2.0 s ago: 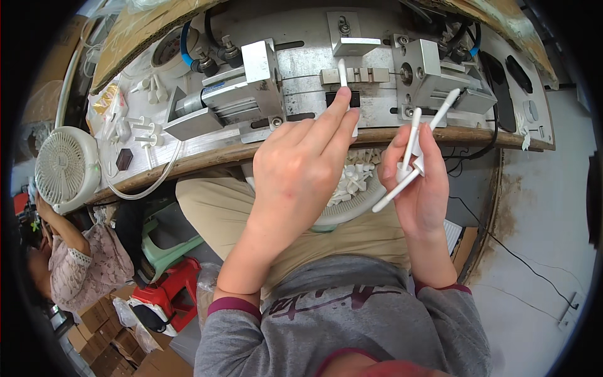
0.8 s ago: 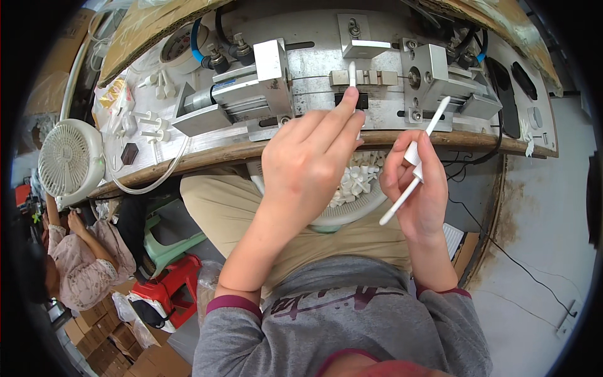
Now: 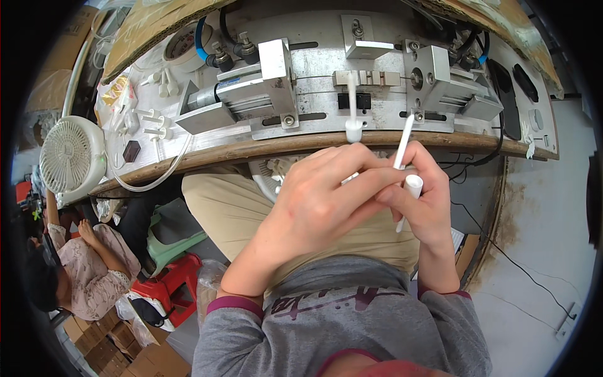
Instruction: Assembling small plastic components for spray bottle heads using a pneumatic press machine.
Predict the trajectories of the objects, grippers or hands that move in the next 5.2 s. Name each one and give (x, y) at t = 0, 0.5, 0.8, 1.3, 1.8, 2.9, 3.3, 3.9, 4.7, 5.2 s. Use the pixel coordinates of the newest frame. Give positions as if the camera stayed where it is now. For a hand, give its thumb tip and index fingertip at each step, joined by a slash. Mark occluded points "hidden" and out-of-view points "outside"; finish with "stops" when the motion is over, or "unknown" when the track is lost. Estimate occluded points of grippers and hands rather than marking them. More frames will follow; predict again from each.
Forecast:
white plastic spray stem: (402, 149) (356, 73) (357, 73) (362, 147) hidden hidden hidden hidden hidden hidden
white plastic spray stem: (409, 196) (430, 188) (428, 194) (450, 141) (403, 105) (358, 69) (361, 103) hidden hidden hidden
left hand: (381, 202)/(400, 170) (359, 132)/(362, 109) (360, 132)/(362, 110) (362, 192)/(362, 159) (362, 227)/(369, 187) (366, 223)/(368, 201) (348, 231)/(345, 216) (335, 221)/(330, 213) (335, 209)/(330, 204) (347, 205)/(351, 196)
right hand: (373, 185)/(384, 175) (417, 162)/(421, 146) (432, 167)/(424, 142) (477, 164)/(463, 122) (397, 145)/(392, 116) (378, 131)/(367, 114) (371, 128)/(366, 111) (359, 189)/(355, 174) (361, 203)/(355, 192) (354, 222)/(351, 214)

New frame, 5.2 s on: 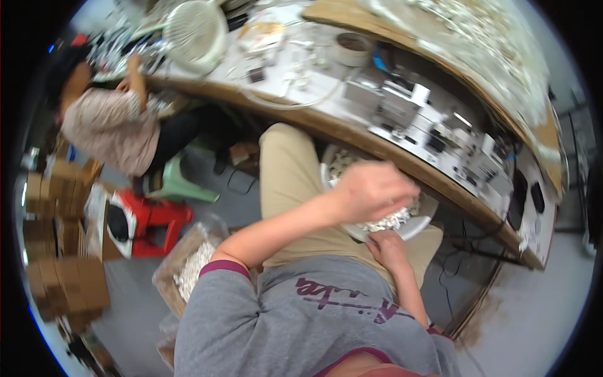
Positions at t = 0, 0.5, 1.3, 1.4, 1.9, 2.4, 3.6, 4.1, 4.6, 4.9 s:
white plastic spray stem: hidden hidden (481, 180) (467, 185) (441, 130) (443, 128) hidden hidden hidden hidden
white plastic spray stem: hidden hidden (483, 133) (475, 133) (439, 119) (432, 125) (442, 129) (443, 136) hidden hidden
white plastic spray stem: hidden hidden hidden hidden hidden hidden hidden (510, 83) (448, 141) (441, 133)
left hand: (405, 201)/(415, 193) (488, 61)/(486, 50) (454, 157)/(475, 149) (444, 159)/(466, 150) (431, 154)/(449, 122) (421, 157)/(436, 133) (424, 164)/(431, 152) (433, 175)/(445, 149) (435, 166)/(446, 142) (426, 165)/(436, 154)
right hand: (370, 246)/(371, 239) (391, 228)/(394, 223) (481, 196)/(481, 164) (459, 200)/(468, 174) (431, 173)/(434, 160) (433, 168)/(437, 159) (486, 63)/(487, 60) (544, 60)/(543, 61) (472, 147)/(476, 124) (495, 145)/(501, 133)

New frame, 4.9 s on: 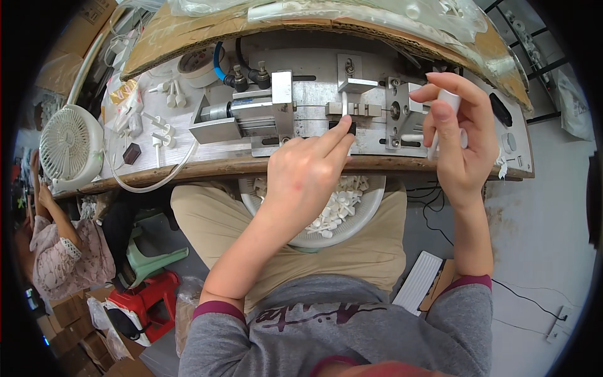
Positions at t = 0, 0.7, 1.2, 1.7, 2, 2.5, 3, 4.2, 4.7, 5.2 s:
white plastic spray stem: (345, 107) (346, 120) hidden hidden hidden hidden hidden hidden hidden hidden
white plastic spray stem: (441, 123) (385, 162) (346, 104) (345, 118) hidden hidden hidden hidden hidden hidden
white plastic spray stem: (422, 138) (441, 151) (452, 160) (395, 173) (341, 124) (347, 101) (345, 158) hidden hidden hidden
white plastic spray stem: hidden hidden hidden hidden hidden hidden (357, 132) (340, 131) hidden hidden
left hand: (342, 158)/(349, 140) (381, 196)/(384, 154) (345, 154)/(349, 134) (393, 204)/(391, 156) (338, 154)/(347, 127) (343, 154)/(348, 136) (337, 195)/(342, 176) (328, 236)/(331, 216) (343, 253)/(356, 218) (346, 277)/(368, 254)
right hand: (427, 104)/(429, 79) (378, 177)/(382, 159) (450, 156)/(469, 105) (383, 187)/(379, 146) (467, 1)/outside (423, 5)/outside (366, 165)/(364, 140) (363, 243)/(377, 234) outside unknown

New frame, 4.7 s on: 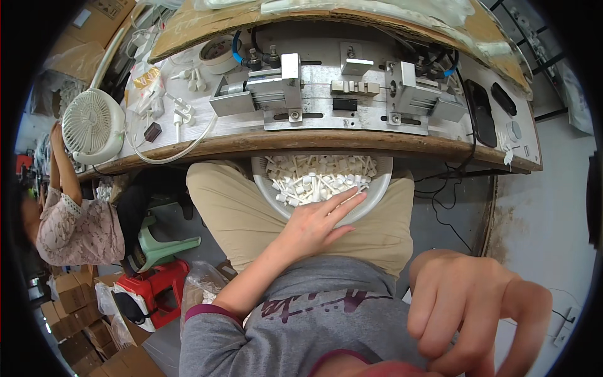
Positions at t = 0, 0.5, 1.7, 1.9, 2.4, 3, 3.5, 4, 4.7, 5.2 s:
clear plastic bag of white stems: (339, 5) (339, 5) outside outside outside outside outside outside outside outside
left hand: (350, 231)/(362, 194) (352, 255)/(373, 230) (254, 3)/outside outside (295, 6)/outside outside unknown

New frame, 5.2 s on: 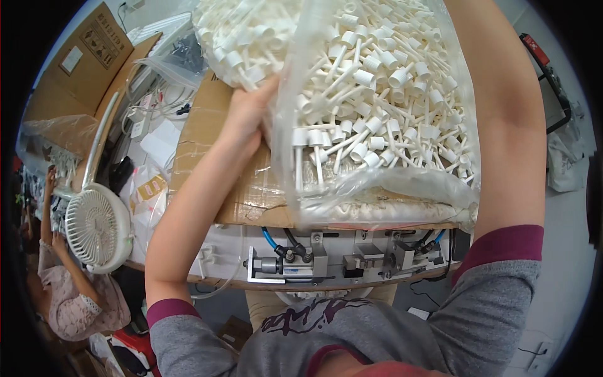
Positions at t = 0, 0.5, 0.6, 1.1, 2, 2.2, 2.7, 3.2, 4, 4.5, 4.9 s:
clear plastic bag of white stems: (349, 90) (363, 65) (365, 55) (369, 86) (375, 105) (382, 112) (394, 107) (383, 91) (363, 96) (361, 84) (374, 123)
left hand: (292, 67)/(284, 74) (334, 30)/(328, 31) (321, 24)/(316, 26) (268, 74)/(266, 72) (368, 66)/(358, 49) (402, 55)/(405, 13) (445, 46)/(445, 25) (430, 43)/(420, 42) (416, 3)/outside (363, 26)/(381, 3) (367, 291)/(405, 277)

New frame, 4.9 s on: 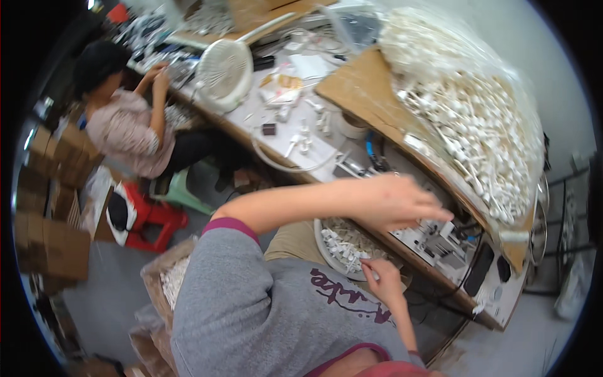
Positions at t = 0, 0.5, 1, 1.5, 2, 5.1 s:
round basin of white parts: (351, 249) (357, 238) (359, 239) (359, 242) (354, 250) (355, 253)
left hand: (415, 220)/(448, 214) (335, 264)/(347, 255) (335, 262)/(333, 259) (336, 267)/(335, 264) (324, 274)/(330, 271) (457, 158)/(449, 138)
right hand: (365, 267)/(365, 261) (346, 270)/(341, 256) (347, 278)/(344, 269) (360, 272)/(362, 243) (348, 260)/(359, 238) unknown

